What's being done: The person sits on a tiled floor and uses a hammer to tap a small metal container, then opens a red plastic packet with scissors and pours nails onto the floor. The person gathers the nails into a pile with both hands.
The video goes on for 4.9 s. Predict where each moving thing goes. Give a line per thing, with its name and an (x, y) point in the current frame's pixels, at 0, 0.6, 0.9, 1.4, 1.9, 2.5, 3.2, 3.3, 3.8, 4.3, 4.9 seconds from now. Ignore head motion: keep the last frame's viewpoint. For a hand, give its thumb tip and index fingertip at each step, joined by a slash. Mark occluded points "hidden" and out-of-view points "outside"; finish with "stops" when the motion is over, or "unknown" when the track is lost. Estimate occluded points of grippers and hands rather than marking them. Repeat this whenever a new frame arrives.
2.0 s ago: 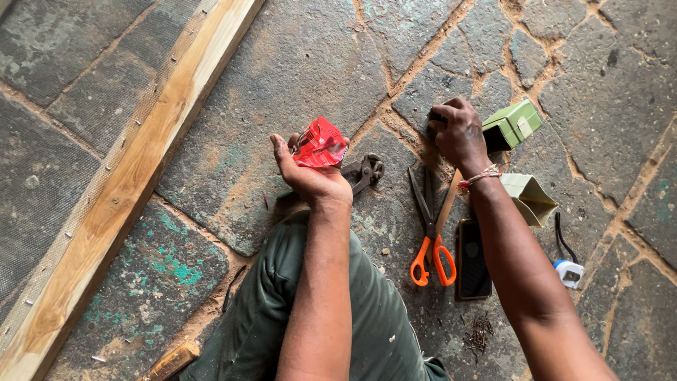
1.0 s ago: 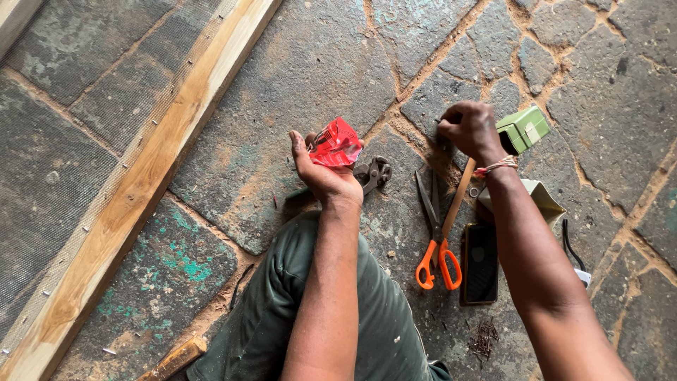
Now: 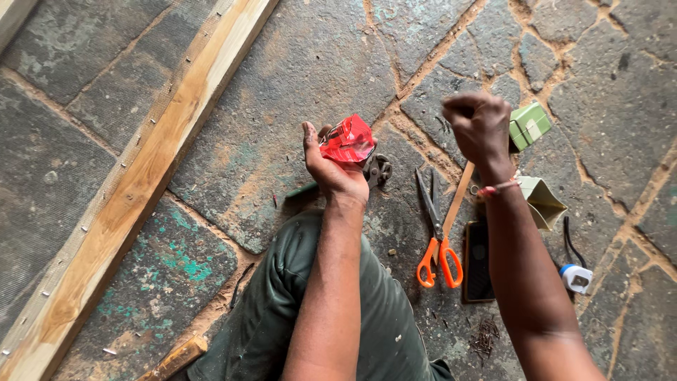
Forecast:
right hand: (446, 102)/(445, 104) (448, 119)/(443, 123) (444, 127)/(451, 129) (411, 120)/(409, 117) (445, 109)/(445, 107) (440, 120)/(444, 120) (451, 113)/(448, 115) (445, 130)/(445, 127) (425, 125)/(424, 124) (411, 136)/(412, 135) (408, 135)/(410, 136)

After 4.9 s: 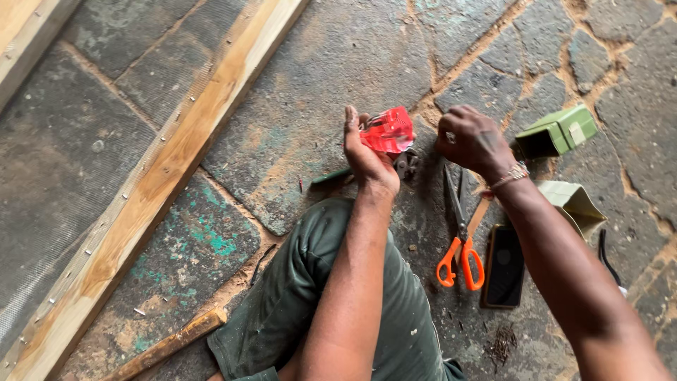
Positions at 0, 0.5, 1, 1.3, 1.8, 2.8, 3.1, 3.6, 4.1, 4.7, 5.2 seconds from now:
red plastic packet: (388, 131) (385, 138) (199, 216) (199, 226) (188, 236) (153, 248) (202, 220) outside outside outside outside
left hand: (344, 112)/(367, 118) (338, 118)/(359, 123) (141, 225)/(186, 192) (144, 237)/(186, 204) (134, 253)/(162, 225) (101, 269)/(127, 239) (154, 230)/(166, 208) outside outside outside outside
right hand: (440, 130)/(442, 132) (429, 118)/(429, 116) (322, 149)/(320, 148) (317, 137)/(322, 135) (211, 206)/(207, 203) (225, 215)/(223, 216) (204, 225)/(198, 220) (179, 271)/(169, 263) (159, 307)/(161, 305) outside (162, 306)/(161, 306)

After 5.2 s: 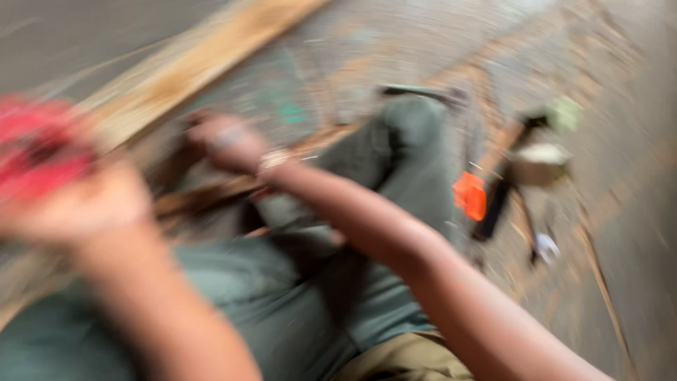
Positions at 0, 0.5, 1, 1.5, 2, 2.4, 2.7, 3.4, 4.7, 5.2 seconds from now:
red plastic packet: (40, 148) (141, 130) (219, 116) (587, 229) (576, 230) (569, 231) (569, 231) hidden hidden hidden
left hand: outside/(50, 129) (87, 129)/(118, 129) (223, 80)/(251, 91) (552, 187)/(557, 213) (467, 220)/(483, 211) (475, 199)/(488, 195) (482, 204)/(490, 193) (442, 234)/(441, 235) (449, 233)/(455, 235) (447, 233)/(457, 233)
right hand: (209, 146)/(205, 146) (320, 145)/(323, 132) (601, 212)/(602, 208) (593, 243)/(615, 229) (575, 238)/(583, 235) (476, 234)/(527, 228) (485, 233)/(500, 225) (479, 276)/(487, 270) (481, 282)/(480, 279) (461, 275)/(472, 271)

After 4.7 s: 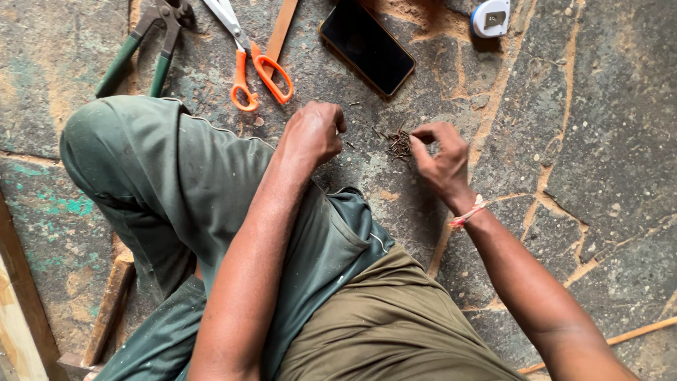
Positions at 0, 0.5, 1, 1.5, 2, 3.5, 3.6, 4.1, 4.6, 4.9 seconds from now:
left hand: (330, 138)/(340, 129) (333, 136)/(345, 121) (334, 114)/(334, 102) (334, 108)/(331, 98) (333, 108)/(331, 98) (331, 107)/(328, 96) (346, 106)/(339, 96) (350, 110)/(372, 124) (362, 114)/(367, 131) (379, 121)/(385, 140)
right hand: (417, 137)/(415, 134) (390, 154)/(400, 133) (374, 149)/(377, 136) (411, 150)/(410, 141) (412, 154)/(412, 150) (433, 162)/(436, 160) (435, 157)/(436, 155) (420, 157)/(420, 143) (417, 161)/(422, 158) (404, 161)/(408, 155)

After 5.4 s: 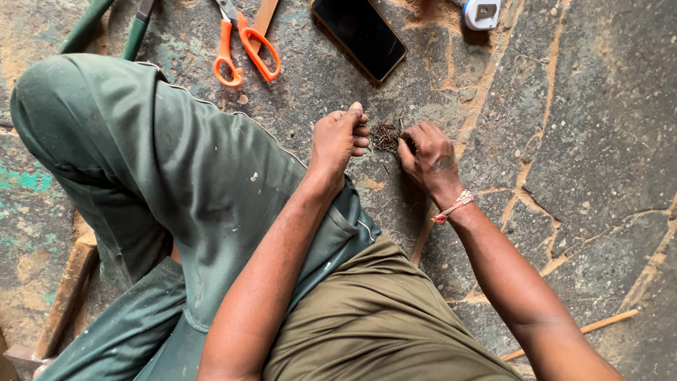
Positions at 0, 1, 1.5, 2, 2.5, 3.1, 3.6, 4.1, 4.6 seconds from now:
handful of small dark nails: hidden hidden hidden hidden hidden (350, 121) (352, 116) (353, 120) (334, 113)
left hand: (358, 105)/(365, 122) (357, 103)/(364, 121) (367, 98)/(371, 117) (370, 99)/(373, 119) (350, 86)/(370, 106) (329, 77)/(366, 98) (314, 76)/(368, 90) (323, 78)/(369, 95) (303, 77)/(349, 88)
right hand: (405, 139)/(408, 142) (407, 123)/(410, 129) (403, 123)/(410, 124) (407, 118)/(408, 118) (396, 117)/(405, 119) (408, 110)/(409, 115) (410, 108)/(413, 119) (381, 120)/(380, 119) (392, 147)/(404, 121)

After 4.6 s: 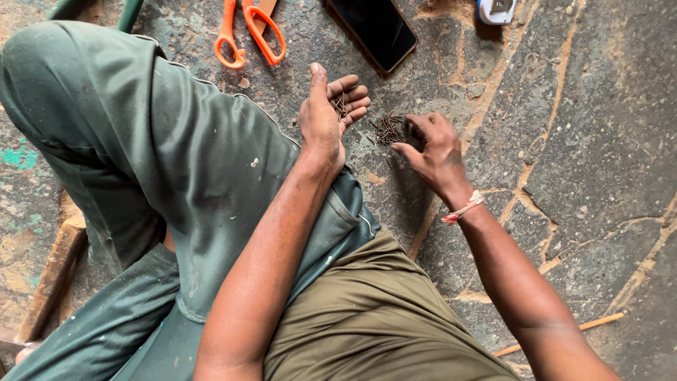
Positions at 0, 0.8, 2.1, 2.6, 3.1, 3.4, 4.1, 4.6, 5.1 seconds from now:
right hand: (395, 145)/(408, 119) (418, 134)/(415, 126) (414, 151)/(414, 146) (410, 151)/(414, 148) (414, 151)/(418, 150) (422, 145)/(424, 149) (407, 140)/(417, 127) (400, 145)/(406, 121) (394, 163)/(415, 120)

